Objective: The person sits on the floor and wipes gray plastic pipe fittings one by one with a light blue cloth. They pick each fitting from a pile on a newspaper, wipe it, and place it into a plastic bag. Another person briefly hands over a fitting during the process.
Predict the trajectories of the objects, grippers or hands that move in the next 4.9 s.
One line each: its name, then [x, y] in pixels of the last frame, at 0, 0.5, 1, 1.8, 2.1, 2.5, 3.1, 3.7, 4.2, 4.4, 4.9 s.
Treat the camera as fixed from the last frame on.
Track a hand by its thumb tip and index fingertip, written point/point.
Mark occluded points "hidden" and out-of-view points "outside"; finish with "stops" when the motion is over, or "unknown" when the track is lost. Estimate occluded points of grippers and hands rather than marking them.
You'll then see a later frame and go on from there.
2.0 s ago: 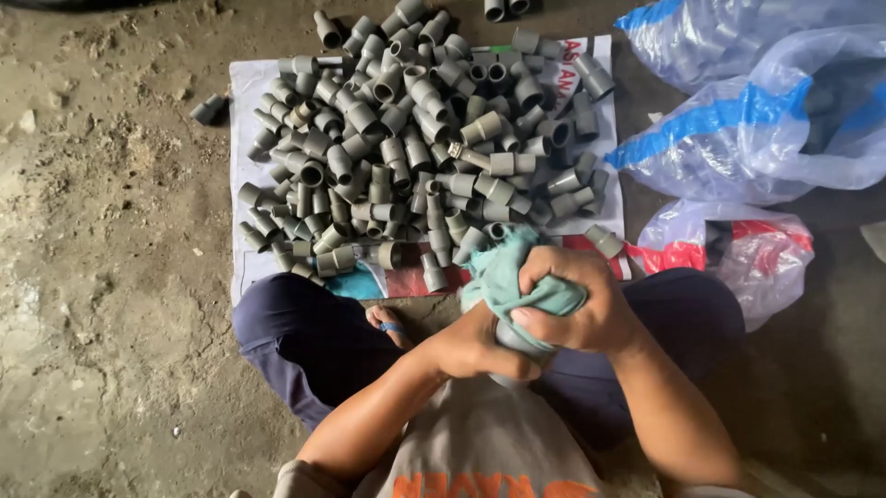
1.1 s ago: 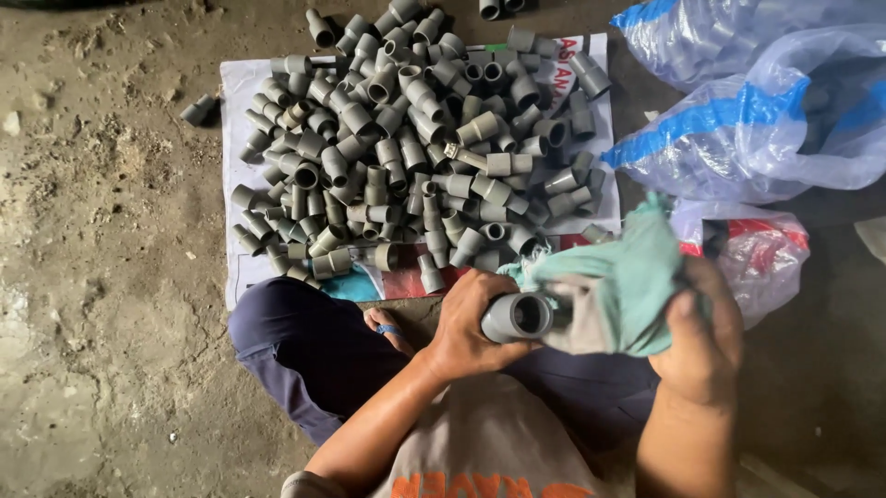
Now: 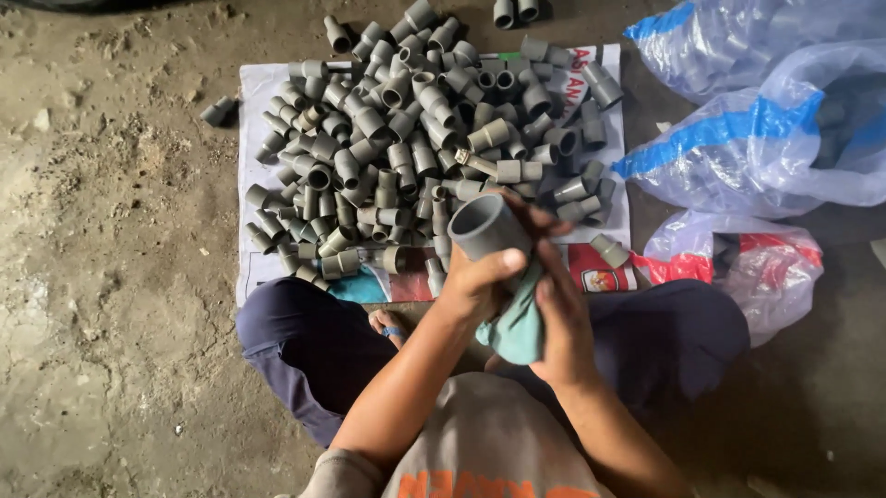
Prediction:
light blue cloth: [514, 321] [545, 267] [551, 276] [546, 228] [544, 222] [566, 274] [494, 319] [501, 326] [520, 248] [497, 270] [515, 303]
gray plastic pipe fitting: [491, 235] [485, 245] [462, 256] [501, 275] [519, 267] [501, 283] [501, 248] [495, 244] [471, 222] [447, 203] [509, 238]
left hand: [524, 259]/[521, 205] [488, 216]/[523, 191] [452, 233]/[488, 225] [478, 224]/[523, 266] [512, 257]/[532, 230] [527, 327]/[502, 215] [510, 211]/[510, 220] [521, 232]/[534, 226] [510, 201]/[511, 187] [427, 168]/[469, 161] [525, 265]/[517, 194]
right hand: [532, 288]/[531, 255] [564, 275]/[567, 221] [602, 256]/[622, 220] [548, 224]/[545, 218] [546, 247]/[538, 246] [571, 293]/[563, 285] [516, 312]/[521, 290] [527, 260]/[520, 276] [501, 253]/[506, 205] [488, 289]/[482, 273] [543, 255]/[529, 235]

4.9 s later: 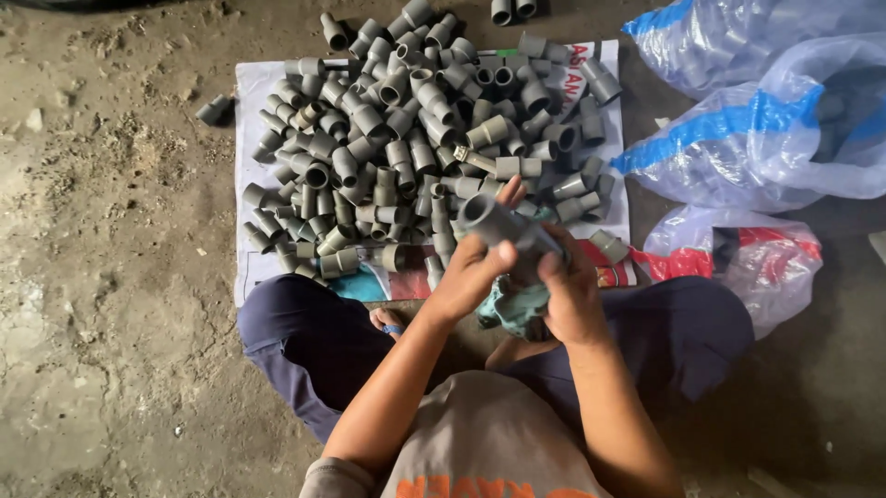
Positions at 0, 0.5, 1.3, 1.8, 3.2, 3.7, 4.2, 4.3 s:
light blue cloth: [515, 299] [548, 257] [509, 232] [518, 239] [532, 256] [501, 256] [474, 257] [472, 254]
gray plastic pipe fitting: [508, 234] [658, 199] [497, 265] [503, 300] [462, 255] [466, 250] [537, 240] [532, 239]
left hand: [525, 261]/[516, 189] [449, 303]/[442, 281] [469, 223]/[487, 216] [482, 218]/[510, 233] [443, 202]/[468, 218] [441, 201]/[468, 220] [486, 251]/[483, 269] [492, 246]/[489, 265]
right hand: [543, 250]/[528, 231] [706, 225]/[623, 200] [566, 300]/[582, 236] [513, 253]/[509, 242] [556, 270]/[553, 228] [477, 298]/[513, 223] [496, 250]/[547, 202] [538, 239]/[559, 200]

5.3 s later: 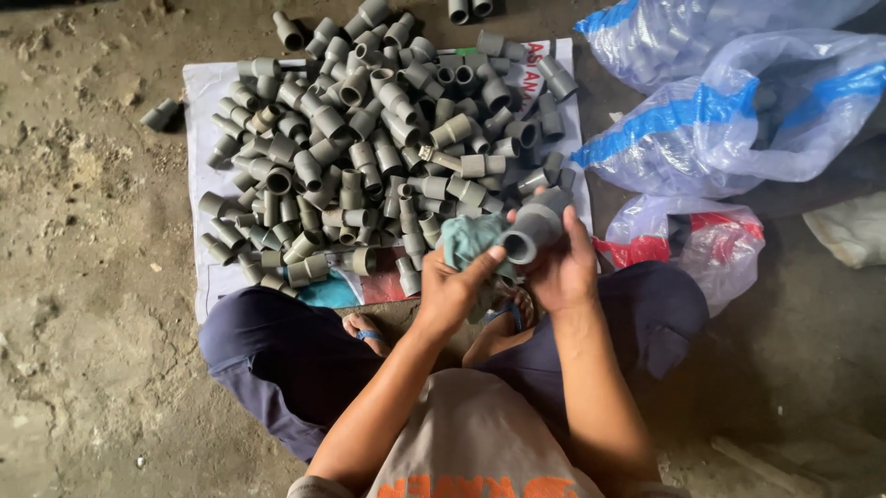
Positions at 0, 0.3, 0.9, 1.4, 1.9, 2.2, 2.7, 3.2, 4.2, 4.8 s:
light blue cloth: [471, 245] [449, 255] [441, 268] [441, 276] [447, 274] [524, 251] [551, 246] [525, 265] [522, 243] [528, 265]
gray plastic pipe fitting: [534, 228] [603, 202] [785, 259] [777, 292] [761, 287] [710, 283] [635, 256] [594, 267] [588, 268] [652, 255]
left hand: [504, 249]/[497, 251] [457, 273]/[455, 280] [443, 273]/[440, 296] [434, 278]/[430, 295] [446, 276]/[439, 292] [549, 264]/[535, 271] [579, 258]/[567, 272] [545, 252]/[544, 265] [541, 276]/[528, 293] [538, 248]/[534, 270]
right hand: [569, 204]/[544, 188] [560, 221]/[623, 173] [859, 262]/[794, 229] [848, 287]/[786, 250] [835, 286]/[778, 245] [774, 279]/[726, 235] [682, 306]/[660, 240] [577, 297]/[619, 258] [628, 288]/[606, 283] [674, 277]/[674, 291]

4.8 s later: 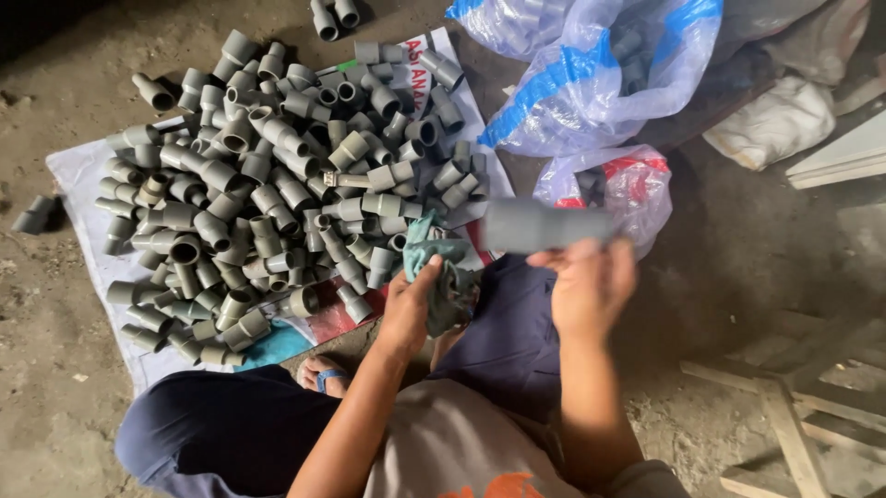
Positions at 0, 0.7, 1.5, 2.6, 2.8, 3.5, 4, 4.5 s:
light blue cloth: [438, 270] [408, 281] [437, 279] [348, 327] [364, 298] [366, 271] [367, 248] [385, 236]
gray plastic pipe fitting: [545, 227] [685, 202] hidden hidden hidden hidden hidden hidden
gray plastic pipe fitting: [440, 68] [440, 68] [440, 68] [440, 68] [440, 68] [441, 61] [451, 53] [414, 192]
left hand: [442, 251]/[445, 273] [379, 278]/[391, 293] [433, 289]/[433, 303] [353, 342]/[353, 320] [382, 338]/[367, 320] [371, 294]/[355, 282] [370, 271]/[365, 258] [408, 254]/[404, 257]
right hand: [570, 243]/[575, 256] [703, 212]/[702, 225] [470, 305]/[488, 268] [515, 208]/[513, 204] [525, 145]/[528, 146] [457, 78]/[458, 87] [479, 81]/[485, 89] [477, 202]/[481, 202]

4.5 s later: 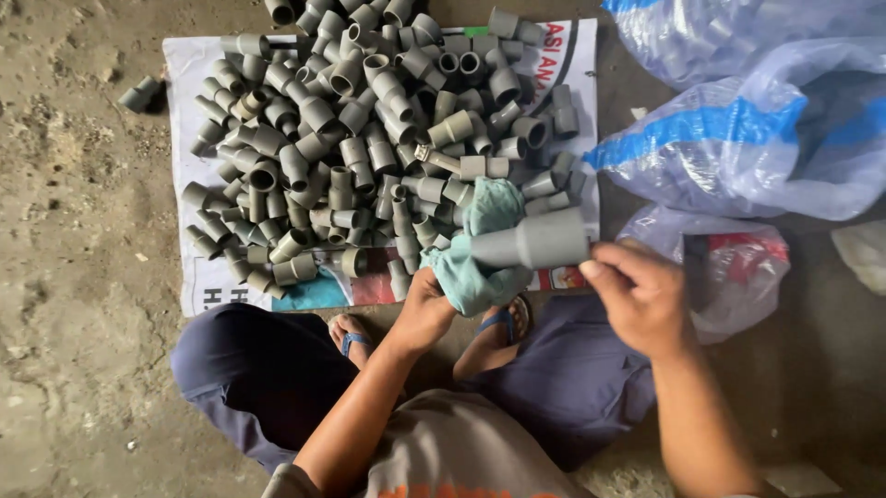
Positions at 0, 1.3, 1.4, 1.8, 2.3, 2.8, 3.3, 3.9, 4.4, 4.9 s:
light blue cloth: [473, 260] [340, 321] [319, 297] [342, 272] [369, 257] [384, 260] [388, 254] [386, 272] [395, 289] [388, 300]
gray plastic pipe fitting: [533, 242] [338, 309] [383, 323] [378, 325] [397, 321] [398, 309] [425, 320] [410, 322] stops
left hand: [491, 289]/[485, 289] [327, 300]/[339, 305] [340, 296]/[351, 297] [357, 263]/[336, 244] [362, 257]/[362, 245] [361, 232]/[387, 230] [398, 261]/[401, 247] [371, 248]/[392, 254] [385, 268]/[414, 258] [347, 241]/[382, 240]
right hand: [585, 259]/[588, 260] [472, 315]/[472, 322] [398, 369]/[419, 360] [387, 407]/[407, 379] [385, 377]/[427, 361] [389, 376]/[429, 360] [423, 342]/[441, 364] [405, 374]/[412, 342] [404, 366]/[427, 371] [436, 341]/[418, 349]

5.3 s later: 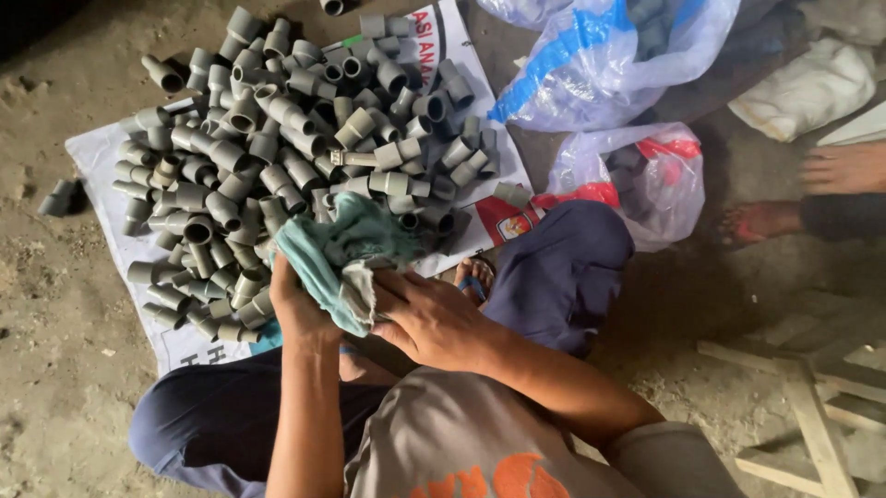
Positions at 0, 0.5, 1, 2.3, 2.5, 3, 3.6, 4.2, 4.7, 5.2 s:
light blue cloth: [342, 260] [348, 257] [350, 299] [340, 270] [350, 279] [365, 282] [327, 254] [360, 266] [325, 250] [325, 269]
gray plastic pipe fitting: [351, 270] [357, 268] [361, 267] [352, 279] [367, 295] [400, 294] [377, 292] [394, 322] [388, 293] [390, 290]
left hand: [290, 236]/[320, 227] [305, 223]/[343, 218] [309, 225]/[342, 221] [283, 228]/[324, 220] [309, 237]/[344, 232] [346, 249]/[351, 253] [336, 239]/[337, 243] [356, 278]/[340, 262] [332, 246]/[327, 254] [331, 246]/[331, 257]
right hand: [363, 327]/[355, 287] [341, 326]/[351, 274] [388, 329]/[411, 332] [387, 336]/[379, 292] [412, 298]/[381, 280] [415, 280]/[415, 278] [366, 274]/[347, 261] [418, 310]/[400, 301] [410, 276]/[397, 266] [408, 267]/[405, 266]

